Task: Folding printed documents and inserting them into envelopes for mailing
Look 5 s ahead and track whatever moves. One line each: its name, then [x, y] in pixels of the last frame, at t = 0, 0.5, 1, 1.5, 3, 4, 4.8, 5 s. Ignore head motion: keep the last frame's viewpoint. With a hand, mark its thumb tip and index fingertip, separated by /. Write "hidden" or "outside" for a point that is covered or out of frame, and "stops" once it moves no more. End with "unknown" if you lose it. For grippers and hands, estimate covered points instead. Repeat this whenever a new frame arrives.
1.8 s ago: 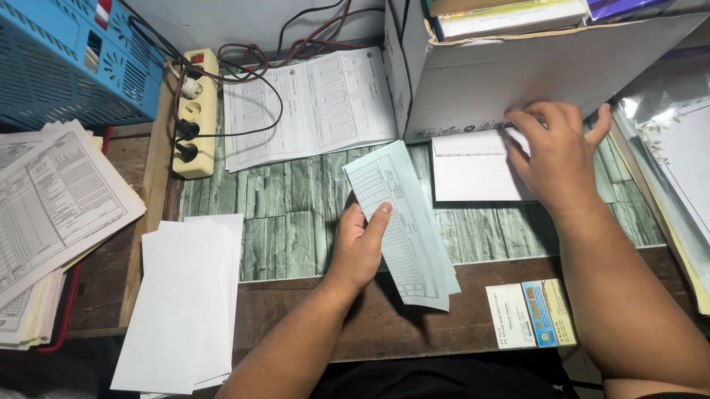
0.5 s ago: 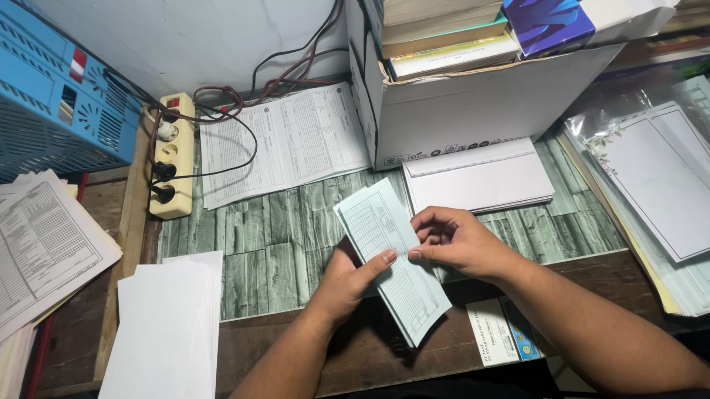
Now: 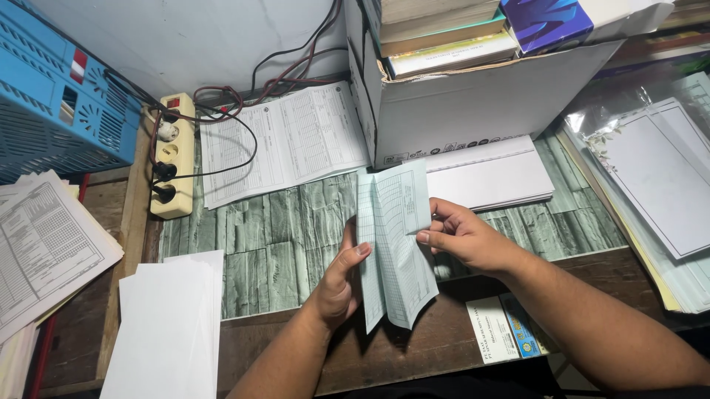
pale green printed form: [395, 244] [381, 230] [385, 314] [380, 317] [389, 312] [391, 311] stops
left hand: [370, 247]/[376, 211] [380, 246]/[352, 224] [315, 322]/[273, 260] [401, 354]/[399, 310] [398, 336]/[391, 290] [325, 318]/[300, 279] [386, 341]/[349, 281] [383, 341]/[348, 284]
right hand: [413, 235]/[412, 227] [427, 232]/[422, 224] [481, 305]/[479, 264] [416, 320]/[398, 290] [401, 332]/[400, 278] [436, 312]/[447, 257] [443, 344]/[443, 280] [431, 379]/[409, 336]

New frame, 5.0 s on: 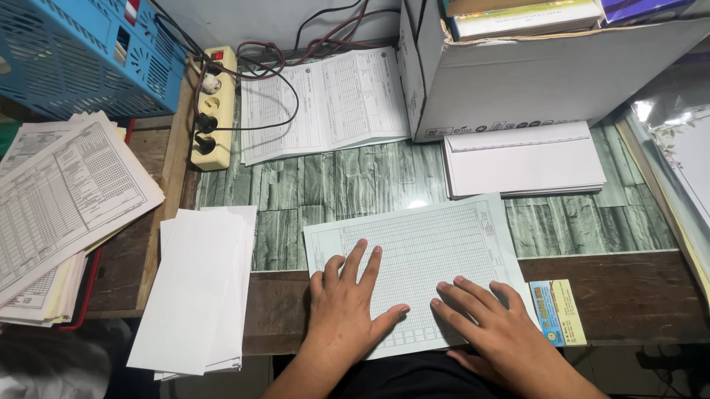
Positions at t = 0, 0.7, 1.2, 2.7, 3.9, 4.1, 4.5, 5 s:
pale green printed form: [417, 275] [388, 265] [379, 243] [410, 279] [398, 276] [391, 285] [372, 275] [368, 293]
left hand: [407, 308]/[377, 250] [362, 301]/[333, 263] [405, 295]/[361, 262] [435, 347]/[423, 267] [398, 310]/[362, 243] [377, 366]/[385, 306] [333, 336]/[344, 329] [330, 363]/[337, 344]
right hand: [450, 349]/[434, 306] [435, 311]/[439, 277] [446, 303]/[424, 261] [444, 304]/[442, 272] [449, 330]/[431, 291] [434, 357]/[415, 300] [435, 347]/[408, 300] [444, 347]/[416, 321]

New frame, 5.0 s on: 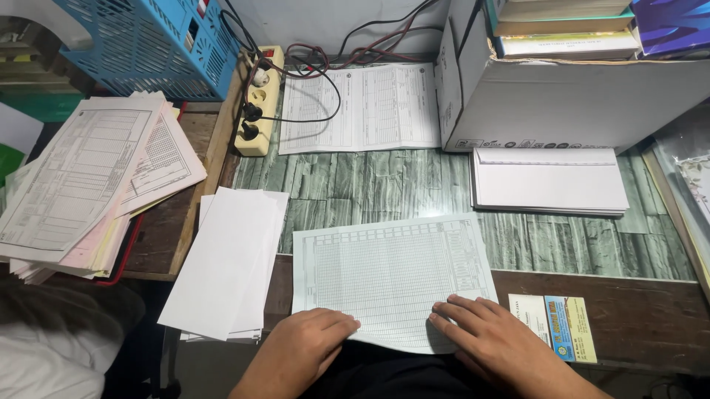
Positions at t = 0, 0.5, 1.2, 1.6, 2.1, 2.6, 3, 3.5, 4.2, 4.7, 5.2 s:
pale green printed form: [393, 282] [367, 219] [352, 158] [354, 149] [351, 113] [359, 107] [353, 108] [360, 107] stops
white envelope: [220, 263] [220, 263] [220, 263] [220, 263] [220, 263] [220, 263] [220, 263] [224, 248] [239, 255] [507, 231] [500, 193]
left hand: [350, 342]/[357, 326] [301, 228]/[320, 215] [280, 176]/[294, 181] [299, 163]/[299, 167] [304, 149]/[304, 140] [323, 161]/[316, 148] [323, 167]/[306, 144] [268, 270]/[211, 229] [248, 262]/[167, 233] [375, 274]/[400, 244] [437, 211]/[438, 210]
right hand: [456, 347]/[432, 318] [456, 246]/[431, 229] [424, 171]/[413, 166] [414, 157]/[406, 152] [410, 134]/[392, 120] [413, 140]/[397, 121] [410, 143]/[396, 114] [460, 288]/[416, 261] [469, 263]/[442, 248] [494, 213]/[462, 218] [495, 204]/[499, 196]

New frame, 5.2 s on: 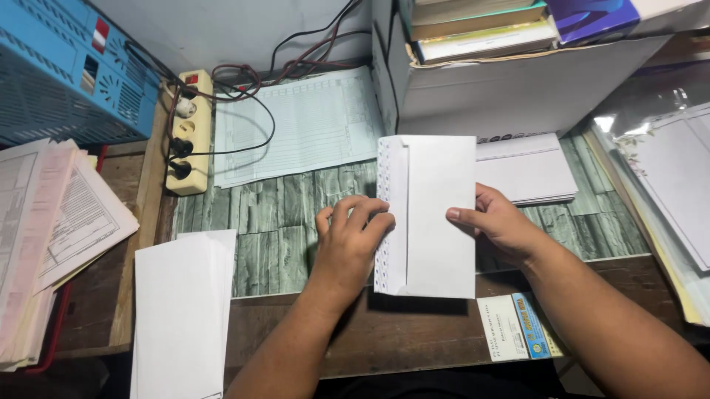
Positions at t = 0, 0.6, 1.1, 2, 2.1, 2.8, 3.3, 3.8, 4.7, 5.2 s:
pale green printed form: hidden [393, 197] [340, 183] [381, 256] [379, 255] [387, 245] [367, 214] [369, 206] [390, 216] [395, 225]
white envelope: [430, 216] [423, 227] [449, 206] [438, 208] [435, 210] [445, 237] [494, 163] [489, 166] stops
left hand: [387, 227]/[387, 227] [405, 237]/[388, 216] [333, 194]/[335, 186] [404, 237]/[403, 227] [403, 238]/[404, 231] [389, 222]/[393, 244] [365, 206]/[374, 216] [367, 212]/[373, 208] [386, 216]/[378, 188] [432, 245]/[400, 186]
right hand: [444, 210]/[447, 201] [431, 230]/[432, 223] [471, 198]/[462, 180] [459, 197]/[471, 194] [451, 199]/[462, 197] [472, 211]/[483, 201] [521, 191]/[512, 179] [509, 189]/[506, 179] [428, 223]/[424, 212] [411, 237]/[423, 182]

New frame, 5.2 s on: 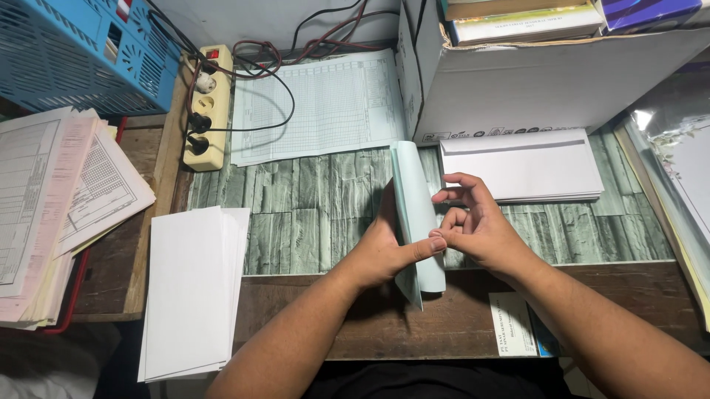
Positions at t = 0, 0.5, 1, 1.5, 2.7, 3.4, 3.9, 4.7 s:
pale green printed form: [417, 222] [412, 218] [423, 234] [448, 274] [425, 283] stops
left hand: [457, 246]/[425, 181] [431, 242]/[411, 200] [441, 281]/[419, 210] [384, 274]/[398, 259] [391, 302]/[430, 274] [407, 304]/[354, 241] [436, 306]/[414, 230] [385, 290]/[340, 232]
right hand: [433, 235]/[449, 179] [444, 235]/[442, 185] [443, 268]/[433, 238] [494, 280]/[489, 251] [475, 286]/[445, 246] [444, 290]/[483, 236] [427, 282]/[424, 226] [461, 286]/[485, 231]

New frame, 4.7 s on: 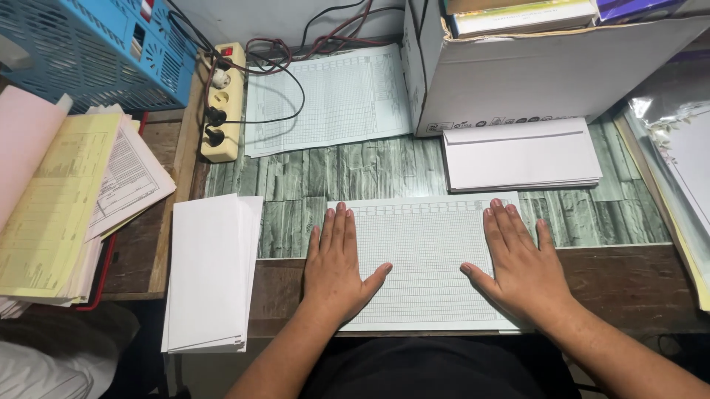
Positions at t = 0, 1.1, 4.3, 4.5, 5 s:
pale green printed form: [425, 264] [430, 264] [390, 270] [391, 272] [387, 280]
left hand: [391, 267]/[349, 215] [346, 264]/[326, 229] [361, 285]/[364, 249] [311, 272]/[316, 240] [108, 187]/[127, 175]
right hand: [463, 265]/[486, 214] [526, 263]/[541, 219] unknown

